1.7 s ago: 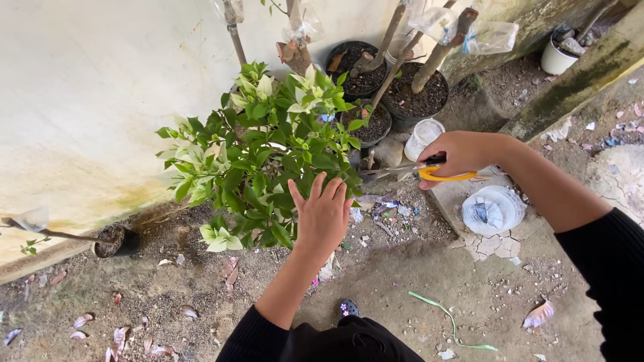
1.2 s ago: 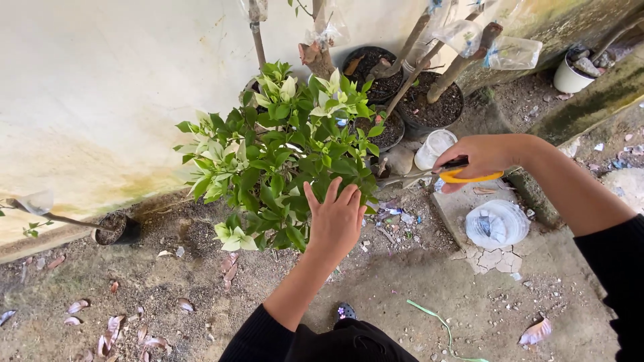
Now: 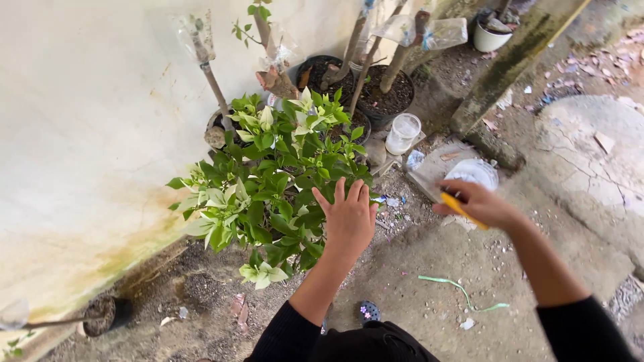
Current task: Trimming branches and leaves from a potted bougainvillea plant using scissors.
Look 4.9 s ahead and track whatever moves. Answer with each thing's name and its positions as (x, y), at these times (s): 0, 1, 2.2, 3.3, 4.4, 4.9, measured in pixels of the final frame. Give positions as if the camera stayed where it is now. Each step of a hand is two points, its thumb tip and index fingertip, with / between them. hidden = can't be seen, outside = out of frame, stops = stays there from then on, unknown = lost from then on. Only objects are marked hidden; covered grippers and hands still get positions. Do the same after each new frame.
scissors with yellow and black handles: (445, 199) (388, 225) (394, 224) (385, 217) (386, 226) (400, 237)
left hand: (375, 206)/(363, 187) (367, 210)/(354, 189) (367, 210)/(354, 190) (366, 212)/(354, 192) (366, 226)/(361, 216) (374, 224)/(366, 200)
right hand: (436, 210)/(434, 186) (378, 228)/(377, 229) (381, 230)/(387, 223) (376, 226)/(385, 217) (378, 227)/(373, 226) (394, 243)/(391, 235)

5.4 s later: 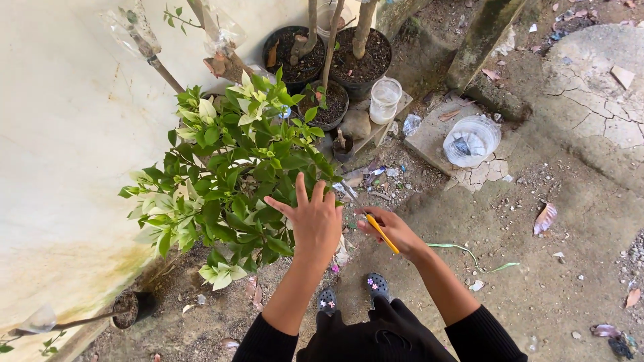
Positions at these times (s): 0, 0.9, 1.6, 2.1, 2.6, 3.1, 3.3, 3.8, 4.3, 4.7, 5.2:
scissors with yellow and black handles: (366, 215) (375, 208) (371, 208) (368, 203) (379, 184) (384, 176) (388, 176) (394, 170) (388, 159) (395, 201) (371, 231)
left hand: (339, 210)/(329, 201) (340, 208)/(331, 198) (339, 207)/(330, 200) (339, 207)/(329, 201) (339, 207)/(330, 200) (340, 207)/(332, 202) (341, 208)/(331, 201) (341, 207)/(333, 200) (343, 205)/(332, 182) (284, 208)/(268, 189) (194, 262)/(184, 244)
right hand: (358, 224)/(354, 212) (367, 221)/(366, 208) (362, 218)/(359, 208) (361, 214)/(360, 205) (373, 202)/(375, 184) (380, 193)/(384, 174) (384, 192)/(390, 174) (392, 189)/(390, 170) (387, 178)/(387, 159) (388, 216)/(387, 199) (361, 237)/(365, 221)

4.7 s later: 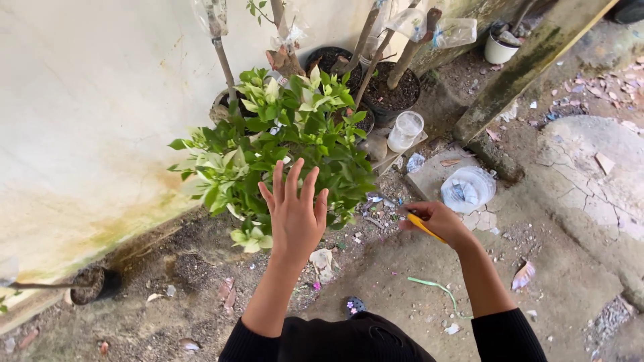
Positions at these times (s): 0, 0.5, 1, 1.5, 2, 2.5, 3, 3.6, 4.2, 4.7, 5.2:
scissors with yellow and black handles: (409, 215) (390, 234) (351, 259) (367, 259) (374, 271) (357, 248) (353, 247) (360, 238) (353, 254) (344, 245) (349, 255)
left hand: (324, 191)/(314, 171) (224, 226)/(220, 206) (244, 273)/(246, 254) (303, 276)/(310, 255) (343, 231)/(347, 212) (337, 231)/(340, 213) (337, 226)/(341, 211) (336, 224)/(338, 208) (334, 224)/(336, 208) (332, 222)/(334, 205) (332, 221)/(334, 203)
right hand: (401, 228)/(400, 213) (380, 238)/(384, 226) (337, 258)/(343, 249) (356, 264)/(359, 254) (362, 277)/(369, 263) (349, 250)/(347, 241) (350, 251)/(340, 246) (353, 240)/(350, 245) (346, 257)/(342, 251) (337, 246)/(331, 237) (342, 257)/(339, 255)

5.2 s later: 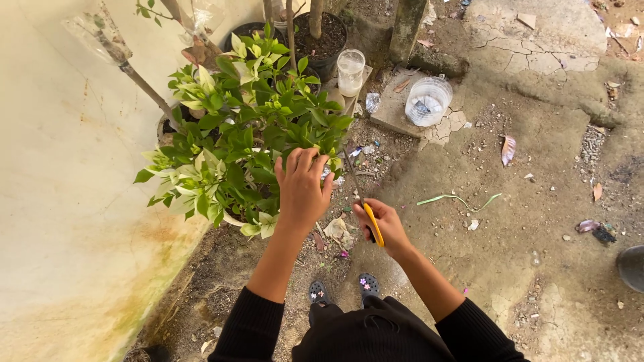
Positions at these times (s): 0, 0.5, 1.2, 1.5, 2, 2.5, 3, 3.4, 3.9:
scissors with yellow and black handles: (362, 202) (353, 192) (356, 198) (363, 186) (392, 166) (389, 164) (394, 176) (397, 195) (374, 191)
left hand: (332, 176)/(325, 158) (331, 175)/(325, 158) (330, 176)/(324, 159) (330, 176)/(324, 159) (330, 180)/(324, 165) (330, 182)/(324, 166) (333, 193)/(330, 173) (345, 217)/(340, 197) (336, 221)/(332, 201)
right hand: (357, 207)/(353, 209) (344, 198)/(340, 195) (347, 205)/(344, 200) (352, 192)/(352, 192) (388, 189)/(393, 159) (386, 183)/(389, 163) (379, 193)/(392, 180) (386, 206)/(389, 190) (362, 204)/(365, 191)

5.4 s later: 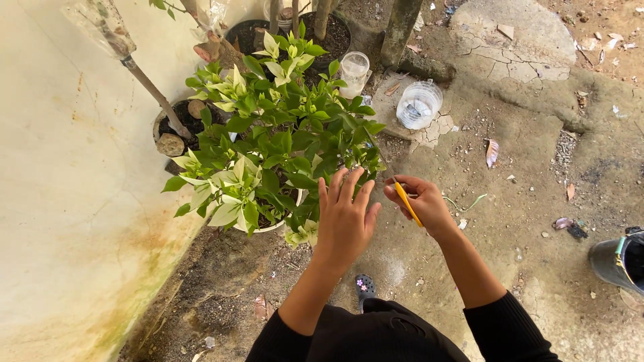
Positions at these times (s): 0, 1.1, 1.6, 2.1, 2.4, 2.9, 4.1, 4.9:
scissors with yellow and black handles: (395, 183) (409, 192) (400, 174) (413, 183) (415, 177) (408, 166) (415, 165) (411, 157)
left hand: (378, 207)/(370, 182) (378, 179)/(361, 154) (378, 181)/(361, 156) (381, 177)/(368, 150) stops
right hand: (388, 190)/(386, 185) (402, 201)/(399, 191) (393, 182)/(389, 177) (403, 193)/(401, 183) (406, 188)/(405, 178) (395, 177)/(401, 176) (403, 179)/(411, 176) (398, 170)/(404, 169)

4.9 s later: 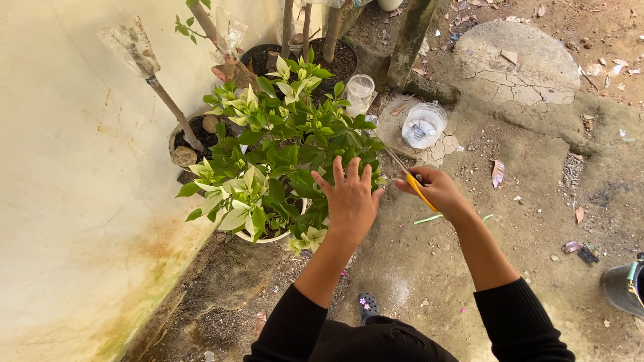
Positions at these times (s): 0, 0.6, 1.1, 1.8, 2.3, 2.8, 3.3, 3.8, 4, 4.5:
scissors with yellow and black handles: (409, 176) (411, 184) (404, 174) (413, 193) (408, 187) (408, 195) (420, 189) (370, 163) (342, 151) (343, 139)
left hand: (380, 191)/(365, 166) (380, 193)/(365, 166) (378, 193)/(364, 167) (381, 197)/(367, 174) (382, 197)/(367, 175) (381, 198)/(365, 175) (356, 213)/(342, 186) (273, 201)/(258, 181) (268, 199)/(253, 182) (253, 189)/(240, 171)
right hand: (396, 188)/(402, 187) (401, 196)/(405, 192) (394, 185)/(397, 180) (404, 206)/(405, 195) (400, 197)/(399, 187) (402, 206)/(400, 195) (412, 199)/(412, 187) (368, 184)/(377, 152) (350, 166)/(348, 139) (347, 157)/(347, 131)

